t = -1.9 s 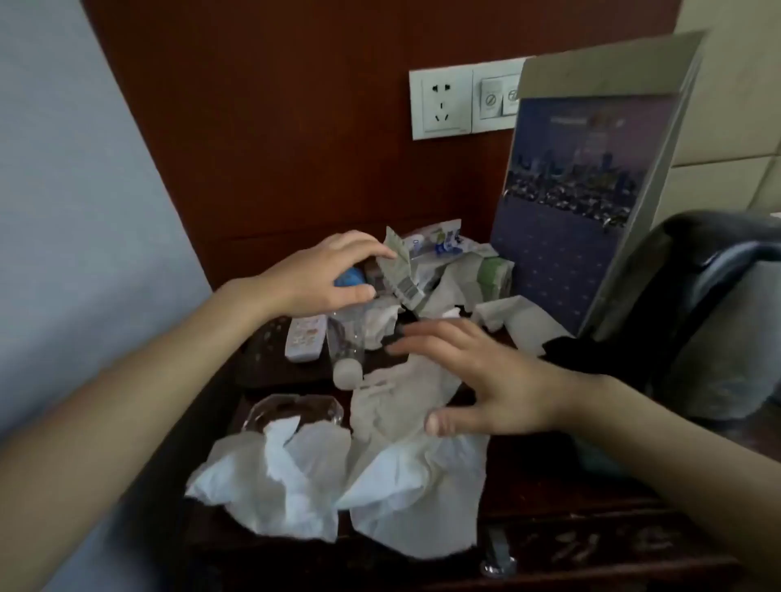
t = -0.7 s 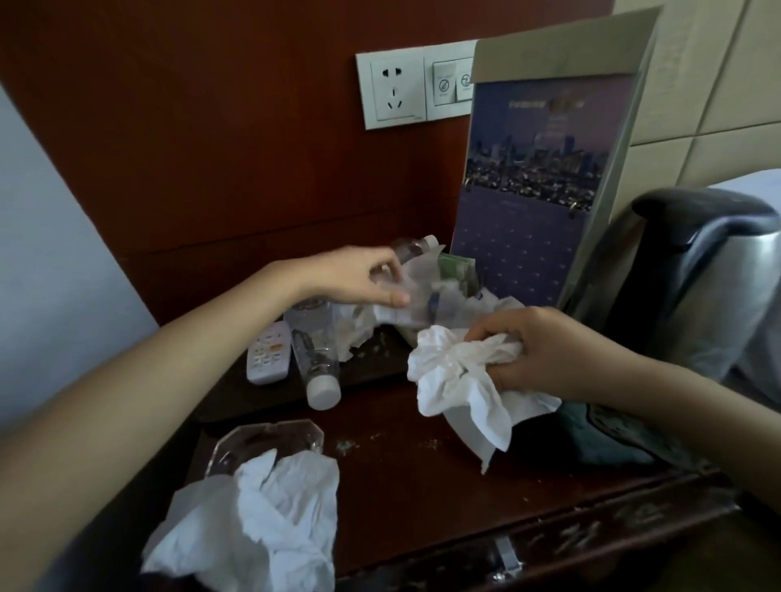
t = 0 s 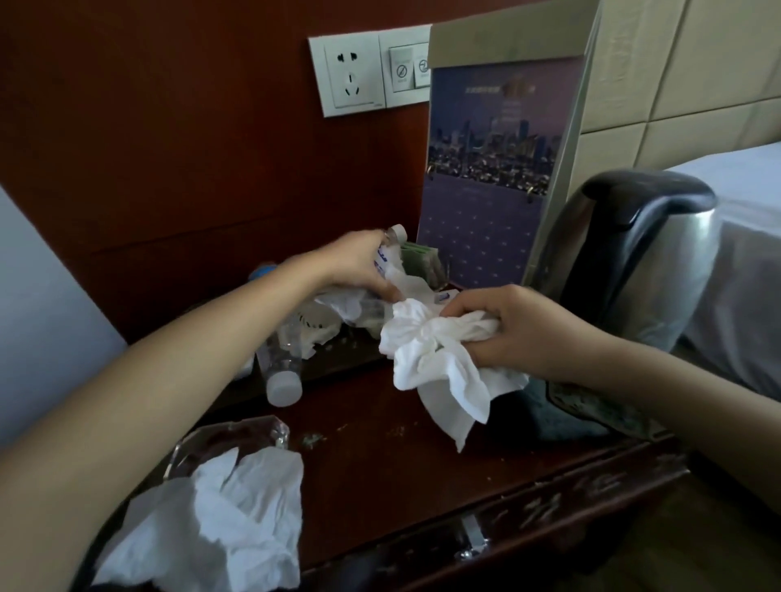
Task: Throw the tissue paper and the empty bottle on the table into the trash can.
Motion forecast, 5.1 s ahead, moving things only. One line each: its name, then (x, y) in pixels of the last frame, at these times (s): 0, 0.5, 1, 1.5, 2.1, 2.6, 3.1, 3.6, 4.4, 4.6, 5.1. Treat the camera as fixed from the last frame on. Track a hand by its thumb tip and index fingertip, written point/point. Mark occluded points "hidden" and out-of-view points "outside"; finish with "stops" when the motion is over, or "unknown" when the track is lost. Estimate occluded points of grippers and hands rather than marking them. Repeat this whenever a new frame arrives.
large crumpled white tissue: (442, 363) (534, 445) outside outside outside outside stops
printed plastic wrapper bunched with tissue: (381, 283) (326, 331) outside outside outside outside stops
wide crumpled white tissue: (220, 522) (220, 522) (220, 522) (220, 522) (220, 522) (220, 522) (220, 522) (245, 513) (253, 328) (267, 336) (289, 320)
clear plastic bottle with blue label: (278, 342) (278, 342) (278, 342) (278, 342) (278, 342) (278, 342) (278, 342) (278, 342) (278, 342) (278, 342) (323, 301)
small folded white tissue: (448, 302) (448, 302) (448, 302) (448, 302) (448, 302) (448, 302) (448, 302) (448, 302) (448, 302) (448, 302) (429, 317)
left hand: (403, 298)/(392, 248) (356, 335)/(351, 282) outside/(578, 590) outside outside outside outside/(337, 509) (273, 579)/(270, 444) (280, 346)/(284, 310) (299, 355)/(335, 270) (310, 338)/(333, 291)
right hand: (438, 357)/(431, 334) (528, 441)/(503, 399) outside outside outside outside (478, 560)/(440, 490) (288, 406)/(257, 356) (339, 246)/(334, 248) (375, 267)/(379, 261) (414, 307)/(427, 262)

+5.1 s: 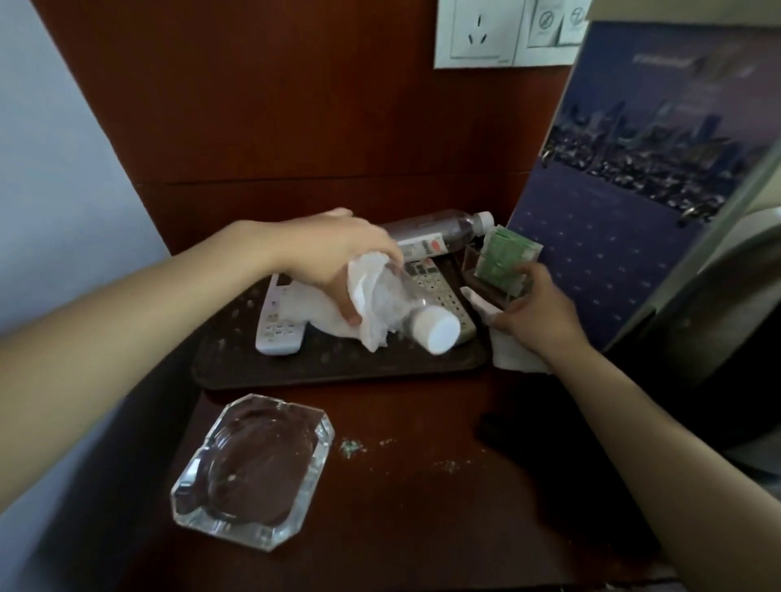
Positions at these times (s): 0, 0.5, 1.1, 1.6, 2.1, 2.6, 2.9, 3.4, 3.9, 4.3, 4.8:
wide crumpled white tissue: (348, 303) (232, 292) (216, 303) (207, 302) (201, 292) (61, 388) outside hidden outside hidden outside
clear plastic bottle with blue label: (393, 297) (273, 268) (255, 245) (242, 240) (236, 227) (77, 324) hidden hidden outside hidden outside
small folded white tissue: (506, 336) (486, 288) (367, 336) (406, 256) (410, 245) (400, 231) (422, 359) hidden hidden outside outside
small crumpled white tissue: (383, 303) (383, 303) (349, 304) (372, 232) (369, 216) (327, 129) (264, 135) hidden outside hidden hidden
clear plastic bottle with white label: (430, 237) (430, 237) (430, 237) (427, 236) (409, 234) (391, 237) (378, 309) outside outside outside outside
left hand: (368, 330)/(401, 280) (275, 325)/(298, 253) (261, 305)/(263, 266) (244, 295)/(262, 274) (234, 281)/(257, 272) (97, 449)/(170, 363) unknown
right hand: (485, 314)/(512, 264) (493, 287)/(487, 247) (341, 335)/(333, 280) (367, 248)/(360, 207) (374, 251)/(360, 193) (323, 218)/(319, 101) (258, 328)/(239, 88) unknown

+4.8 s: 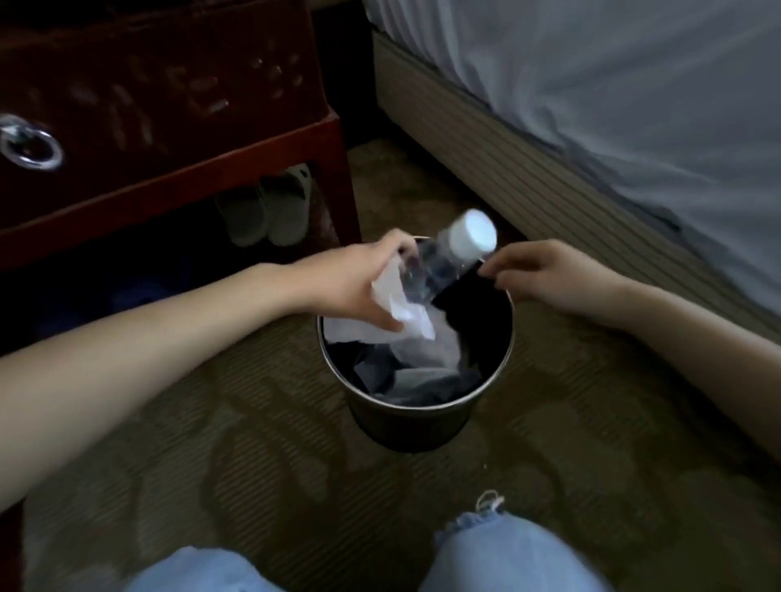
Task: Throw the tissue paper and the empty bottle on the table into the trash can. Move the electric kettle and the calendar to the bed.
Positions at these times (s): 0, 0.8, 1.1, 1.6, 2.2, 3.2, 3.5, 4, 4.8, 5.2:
left hand: (409, 329)/(417, 256) outside outside outside outside unknown
right hand: (490, 279)/(474, 267) (282, 30)/outside outside outside outside unknown

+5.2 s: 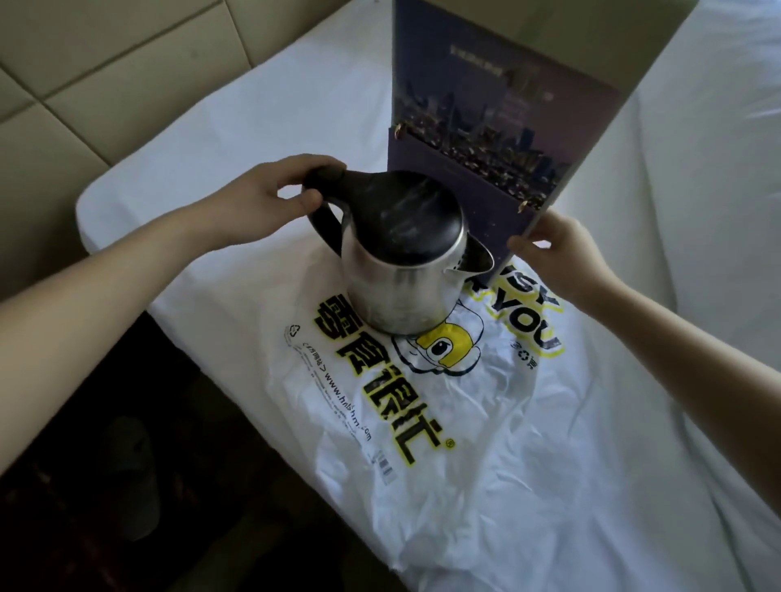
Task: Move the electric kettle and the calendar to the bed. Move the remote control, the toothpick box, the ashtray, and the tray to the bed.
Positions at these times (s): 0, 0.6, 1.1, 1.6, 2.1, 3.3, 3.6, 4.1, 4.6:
purple cityscape desk calendar: (494, 140) (507, 220) stops
gray TV remote: outside outside outside outside outside outside (138, 451) (438, 421) (507, 345)
clear toothpick box with green packets: outside outside outside outside outside (35, 462) (284, 429) (541, 350) (559, 295)
left hand: (318, 192)/(346, 165) (210, 403)/(235, 374) outside outside outside outside (185, 490)/(159, 378) (417, 428)/(426, 362) (475, 364)/(477, 320)
right hand: (511, 239)/(502, 226) (331, 408)/(324, 391) outside outside outside (93, 487)/(100, 395) (314, 447)/(319, 370) (531, 370)/(557, 324) (544, 312)/(570, 273)

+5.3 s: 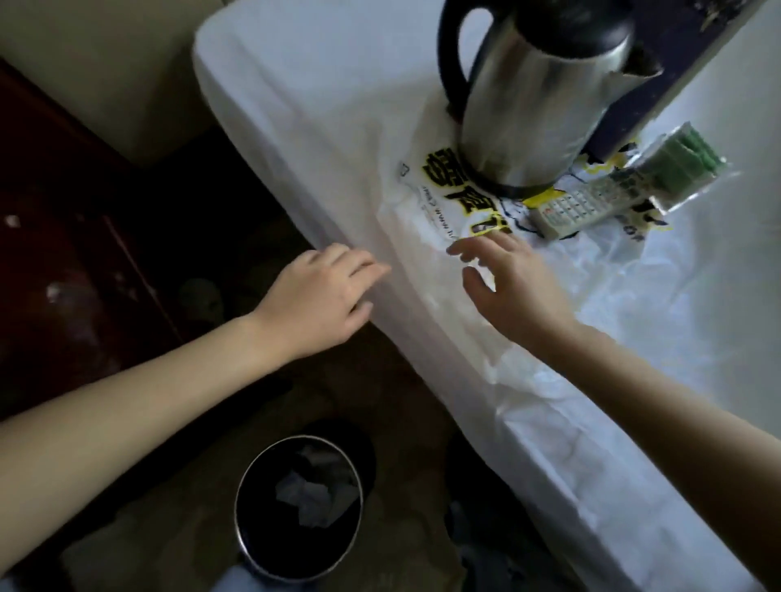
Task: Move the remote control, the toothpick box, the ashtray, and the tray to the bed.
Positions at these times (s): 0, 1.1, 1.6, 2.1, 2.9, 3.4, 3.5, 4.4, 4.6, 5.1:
dark brown tray: outside outside outside outside outside (155, 263) (205, 271) (492, 331) (489, 333) (507, 335)
white air conditioner remote: outside outside outside outside outside (12, 246) (78, 243) (470, 266) (464, 265) (476, 268)
glass ashtray: outside outside outside outside outside (93, 207) (187, 209) (642, 288) (645, 272) (637, 250)
left hand: (367, 306)/(374, 275) outside outside outside outside outside outside (403, 237)/(418, 236) (402, 238)/(418, 233) (470, 229)/(458, 195)
right hand: (468, 266)/(449, 251) outside outside outside outside (158, 167)/(187, 190) (244, 165)/(266, 185) (685, 273)/(676, 283) (682, 255)/(667, 263) (680, 226)/(666, 224)

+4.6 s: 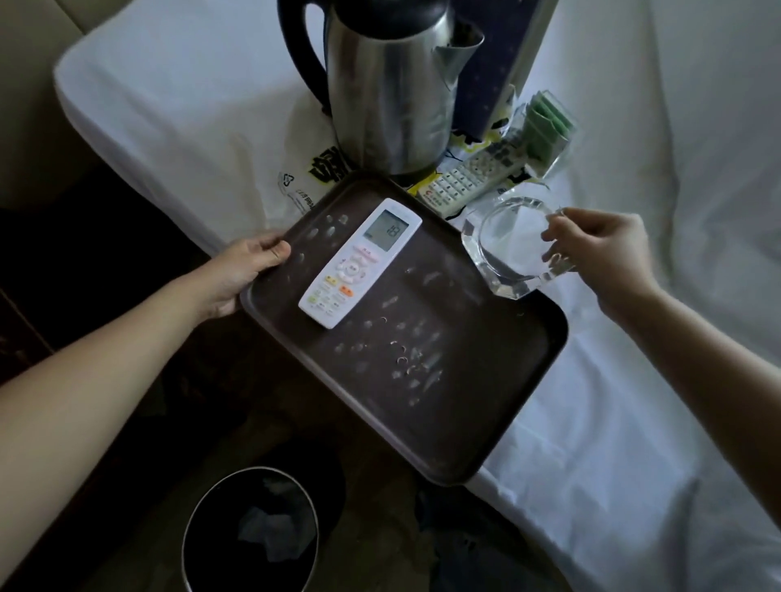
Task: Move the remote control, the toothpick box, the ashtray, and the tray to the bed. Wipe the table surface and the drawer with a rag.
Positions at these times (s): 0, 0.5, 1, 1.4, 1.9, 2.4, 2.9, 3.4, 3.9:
glass ashtray: (519, 240) (514, 220) (527, 223) hidden hidden hidden hidden hidden hidden
left hand: (290, 246)/(306, 238) (341, 226)/(337, 194) (306, 281)/(315, 254) (54, 433)/(54, 385) outside outside outside outside outside
right hand: (552, 219)/(540, 228) (551, 191)/(539, 191) (413, 256)/(403, 245) (195, 383)/(163, 360) outside outside outside outside outside

